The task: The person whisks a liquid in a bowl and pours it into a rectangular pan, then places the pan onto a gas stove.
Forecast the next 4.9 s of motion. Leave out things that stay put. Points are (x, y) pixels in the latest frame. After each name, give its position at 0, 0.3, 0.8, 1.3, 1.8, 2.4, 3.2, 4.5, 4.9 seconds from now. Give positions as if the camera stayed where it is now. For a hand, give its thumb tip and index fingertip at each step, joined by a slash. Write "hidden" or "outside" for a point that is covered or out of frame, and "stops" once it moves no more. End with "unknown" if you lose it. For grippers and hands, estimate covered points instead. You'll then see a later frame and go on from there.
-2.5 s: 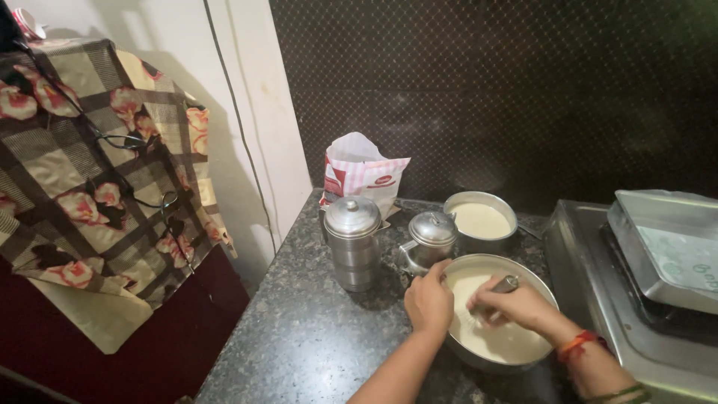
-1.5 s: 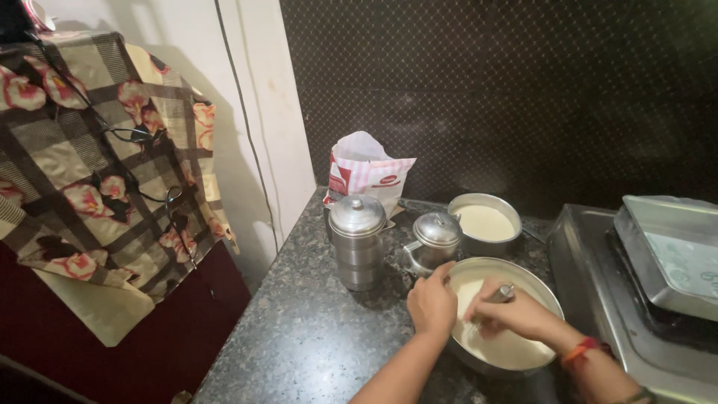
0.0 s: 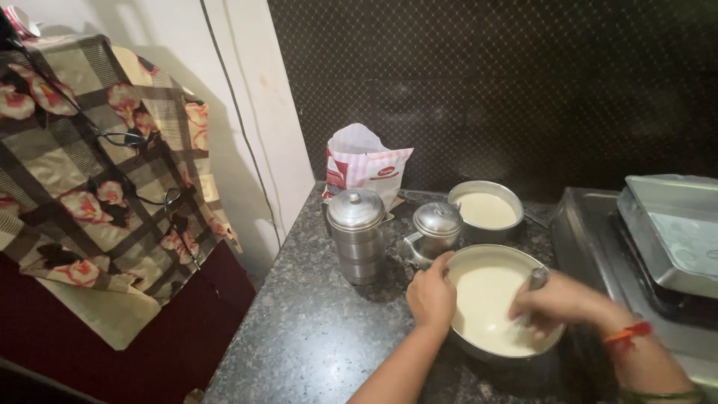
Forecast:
steel wire whisk: (527, 301) (505, 283) (492, 291) (504, 302) (512, 294) (508, 288) (497, 278) (497, 287) (515, 257)
large round steel mixing bowl: (501, 303) (501, 303) (500, 306) (499, 297) (499, 297) (499, 297) (488, 287) (494, 293) (492, 292)
small lidded steel pot: (435, 233) (435, 233) (435, 233) (435, 233) (434, 224) (424, 205) stops
left hand: (443, 273)/(449, 253) (442, 273)/(448, 252) (443, 271)/(448, 254) (449, 258)/(421, 254) (444, 248)/(405, 232) (430, 226)/(397, 210) (427, 233)/(443, 237) (430, 245)/(442, 253) (430, 245)/(440, 251)
right hand: (512, 299)/(514, 307) (491, 283)/(486, 289) (480, 290)/(479, 296) (488, 300)/(488, 298) (502, 290)/(502, 284) (500, 284)/(502, 279) (500, 264)/(489, 271) (490, 278)/(490, 281) (531, 245)/(516, 251)

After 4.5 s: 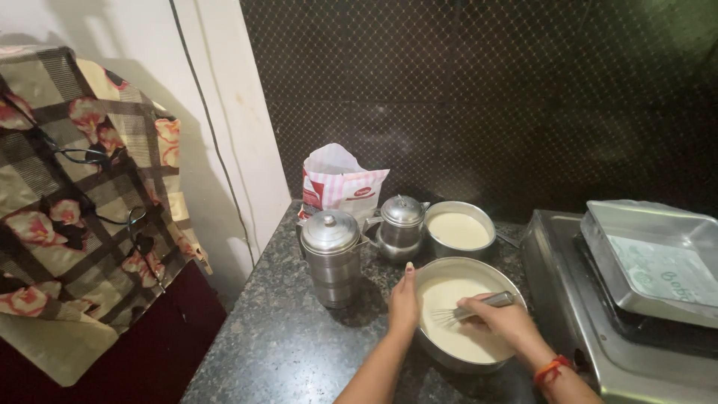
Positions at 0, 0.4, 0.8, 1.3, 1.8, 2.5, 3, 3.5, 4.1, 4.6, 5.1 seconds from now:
steel wire whisk: (472, 309) (489, 279) (505, 268) (484, 292) (475, 306) (472, 286) (468, 288) (467, 300) (475, 305) stops
tall lidded steel jug: (333, 259) (333, 259) (333, 259) (333, 259) (333, 259) (333, 259) (330, 260) (317, 250) (327, 253) (352, 267) (354, 273)
left hand: (408, 266)/(419, 273) (408, 266)/(418, 272) (415, 269)/(416, 271) (416, 272)/(417, 274) (416, 275)/(418, 274) (403, 263)/(384, 260) (369, 253)/(354, 252) (296, 240)/(288, 247) (303, 207)/(313, 208) (338, 213)/(351, 217) (339, 215)/(354, 224)
right hand: (466, 300)/(466, 302) (504, 266)/(490, 272) (521, 255)/(504, 260) (488, 284)/(477, 287) (473, 295)/(469, 300) (462, 284)/(464, 282) (459, 286)/(458, 286) (460, 299)/(464, 300) (466, 304)/(467, 299) stops

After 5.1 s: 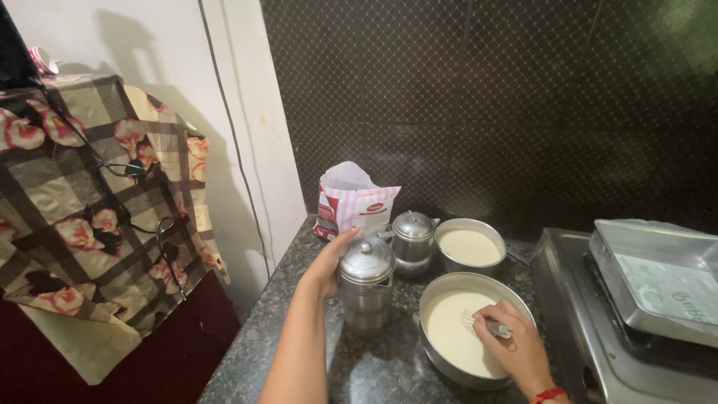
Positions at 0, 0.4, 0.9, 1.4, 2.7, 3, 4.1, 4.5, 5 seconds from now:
steel wire whisk: (487, 324) (487, 324) (488, 324) (489, 323) (488, 324) (486, 323) (476, 320) (473, 313) (485, 312)
tall lidded steel jug: (367, 286) (376, 288) (391, 267) (394, 261) (379, 273) (374, 274) stops
left hand: (353, 228)/(368, 237) (377, 237)/(382, 239) (441, 263)/(416, 235) (452, 272)/(429, 234) (368, 233)/(349, 234) (363, 235)/(342, 241) (428, 294)/(432, 277) (426, 295)/(431, 277) (425, 301)/(431, 276)
right hand: (478, 323)/(477, 319) (478, 323)/(478, 318) (478, 322)/(479, 318) (477, 321)/(480, 317) (477, 321)/(479, 318) (477, 322)/(478, 317) (468, 325)/(467, 325) (466, 308)/(464, 310) (475, 319)/(474, 321)

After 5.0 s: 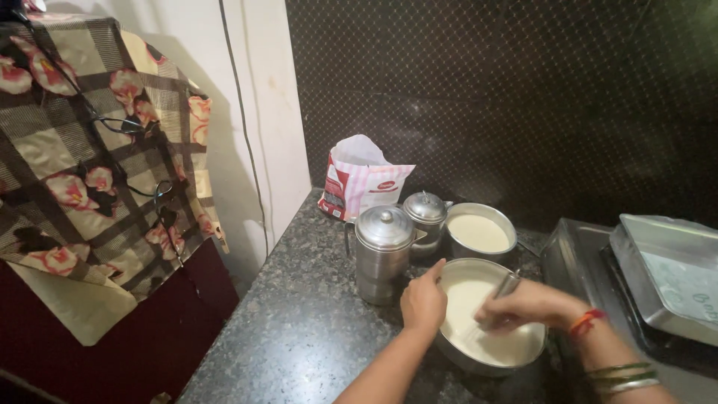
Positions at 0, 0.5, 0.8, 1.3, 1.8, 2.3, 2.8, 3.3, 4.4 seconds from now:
steel wire whisk: (496, 301) (511, 311) (485, 286) (488, 286) (489, 275) (534, 291) (528, 321) (516, 316) (517, 292)
left hand: (435, 285)/(443, 261) (437, 283)/(445, 263) (435, 286)/(445, 262) (436, 285)/(445, 264) (439, 284)/(447, 265) (438, 284)/(447, 265) (440, 284)/(447, 265) (440, 284)/(447, 266) (444, 281)/(438, 275)
right hand: (486, 306)/(483, 308) (499, 313)/(497, 315) (476, 287)/(477, 288) (477, 289)/(474, 287) (477, 276)/(479, 275) (522, 292)/(527, 297) (521, 322)/(529, 317) (504, 317)/(506, 319) (510, 286)/(514, 285)

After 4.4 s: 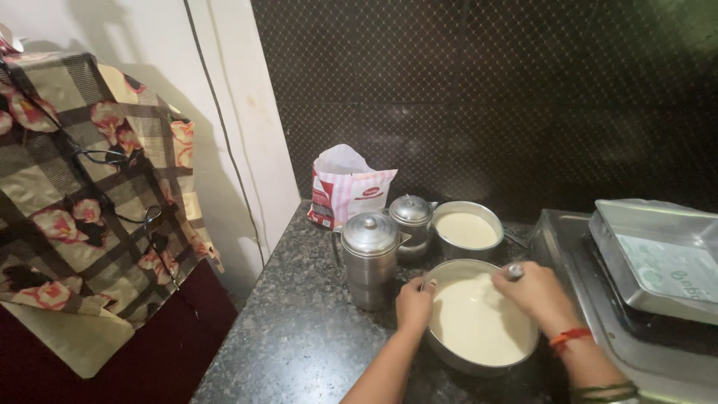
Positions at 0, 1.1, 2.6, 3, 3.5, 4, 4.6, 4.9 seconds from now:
steel wire whisk: (504, 286) (492, 282) (505, 288) (505, 300) (473, 297) (438, 278) stops
large round steel mixing bowl: (480, 316) (477, 317) (480, 314) (478, 318) (446, 301) (414, 288) stops
left hand: (433, 281)/(427, 275) (429, 280)/(427, 273) (430, 275)/(427, 281) (427, 281)/(432, 287) (402, 277)/(403, 273) (368, 270)/(357, 265) (381, 264)/(370, 246) (408, 260)/(403, 240)
right hand: (496, 281)/(501, 280) (484, 278)/(488, 276) (522, 271)/(505, 279) (511, 282)/(504, 289) (471, 286)/(489, 273) (436, 267)/(453, 255) (480, 251)/(509, 240) (497, 255)/(516, 230)

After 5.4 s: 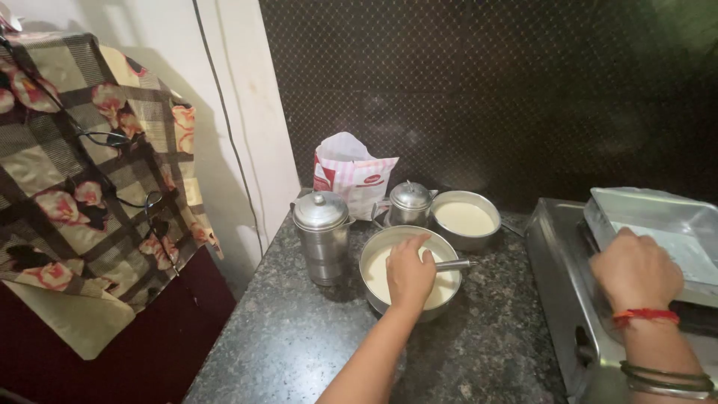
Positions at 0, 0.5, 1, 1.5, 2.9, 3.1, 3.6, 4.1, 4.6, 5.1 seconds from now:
steel wire whisk: (443, 266) (443, 266) (443, 266) (443, 266) (448, 246) (445, 242) (438, 231) (433, 232) (431, 238) (450, 231)
large round steel mixing bowl: (409, 273) (409, 273) (409, 273) (413, 274) (435, 244) (433, 240) (427, 224) (424, 223) (424, 228) (440, 217)
rectangular metal baking pan: (657, 241) (599, 225) (510, 257) (495, 270) (551, 261) (549, 260) (540, 265) (443, 300) (446, 301) (437, 302)
left hand: (427, 252)/(427, 235) (429, 256)/(431, 240) (395, 265)/(380, 246) (377, 279)/(368, 277) (381, 246)/(381, 244) (380, 239)/(376, 233) (368, 222)/(368, 223) (366, 220)/(368, 222) (367, 224)/(369, 223) (380, 206)/(381, 198)
right hand: (605, 257)/(621, 247) (576, 261)/(565, 238) (491, 298)/(486, 275) (467, 300)/(463, 276) (512, 285)/(510, 261) (511, 282)/(511, 256) (492, 297)/(491, 268) (418, 329)/(411, 305) (407, 331)/(416, 318) (479, 245)/(505, 234)

